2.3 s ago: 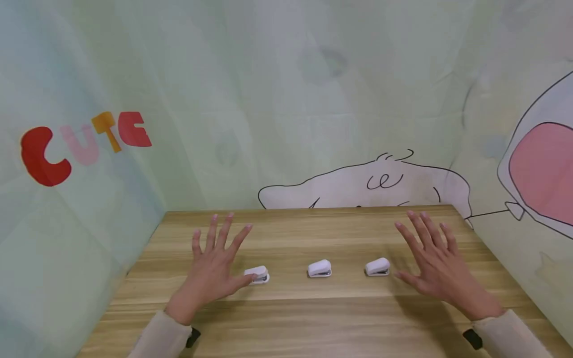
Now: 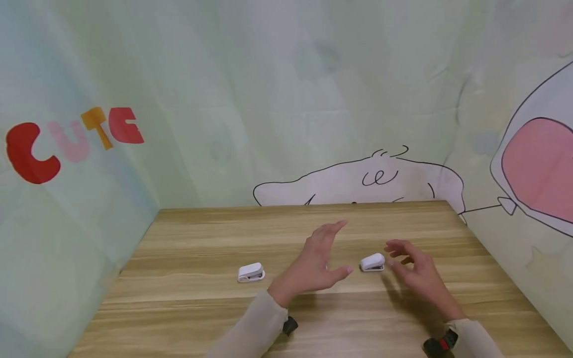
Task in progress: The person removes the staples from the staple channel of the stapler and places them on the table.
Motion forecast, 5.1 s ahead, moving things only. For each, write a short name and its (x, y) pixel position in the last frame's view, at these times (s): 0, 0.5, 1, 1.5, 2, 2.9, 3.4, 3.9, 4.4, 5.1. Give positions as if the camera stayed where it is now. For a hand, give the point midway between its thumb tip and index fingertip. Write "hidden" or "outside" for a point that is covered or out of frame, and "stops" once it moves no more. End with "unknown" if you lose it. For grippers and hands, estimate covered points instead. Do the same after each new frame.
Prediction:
left hand: (338, 243) (362, 247) (367, 245) (371, 247) (369, 246) (346, 247) (347, 249) stops
right hand: (375, 250) (374, 253) (371, 254) (370, 254) (370, 255) (365, 259) (360, 265) (361, 268) (364, 263) (368, 258)

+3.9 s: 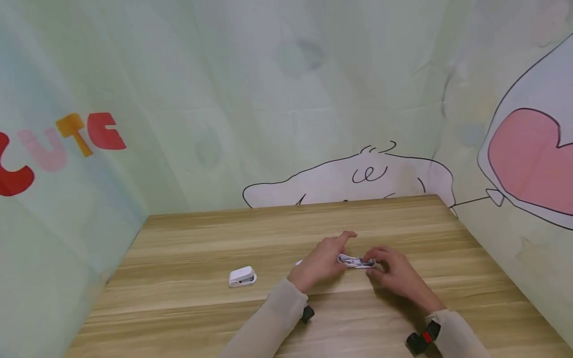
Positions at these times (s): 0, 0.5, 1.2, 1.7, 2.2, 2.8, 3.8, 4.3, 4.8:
short silver strip of staples: (366, 262) (368, 262) (372, 260) (377, 267) (377, 272) hidden (376, 273) stops
left hand: (340, 248) (340, 249) (341, 250) (340, 249) (340, 251) (306, 252) (305, 253) (305, 252) (296, 250)
right hand: (354, 266) (357, 261) (360, 256) (364, 262) (364, 262) (347, 253) (312, 255) (308, 255) (305, 256)

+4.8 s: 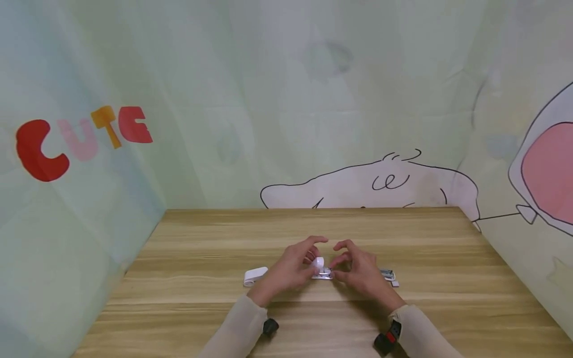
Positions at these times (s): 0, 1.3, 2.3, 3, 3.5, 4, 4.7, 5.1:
small white stapler: (321, 268) (314, 271) (316, 271) (313, 272) (312, 271) (302, 275) stops
short silver strip of staples: hidden hidden (327, 267) (330, 284) (329, 289) (329, 289) hidden hidden
left hand: (313, 254) (296, 256) (298, 255) (296, 256) (296, 256) (276, 257) (258, 261) (256, 263)
right hand: (321, 260) (312, 275) (316, 264) (314, 272) (316, 266) (306, 262) (276, 260) (264, 263)

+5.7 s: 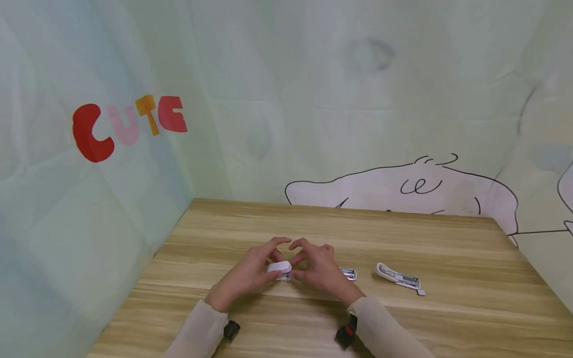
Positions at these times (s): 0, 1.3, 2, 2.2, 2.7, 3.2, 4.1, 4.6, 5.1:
small white stapler: (280, 270) (266, 271) stops
short silver strip of staples: hidden hidden hidden hidden hidden hidden (283, 265) (288, 280) (285, 285)
left hand: (278, 256) (253, 255) stops
right hand: (279, 260) (274, 269) (273, 274) (273, 272) (273, 267) (269, 275) (270, 263) (271, 273) (270, 276)

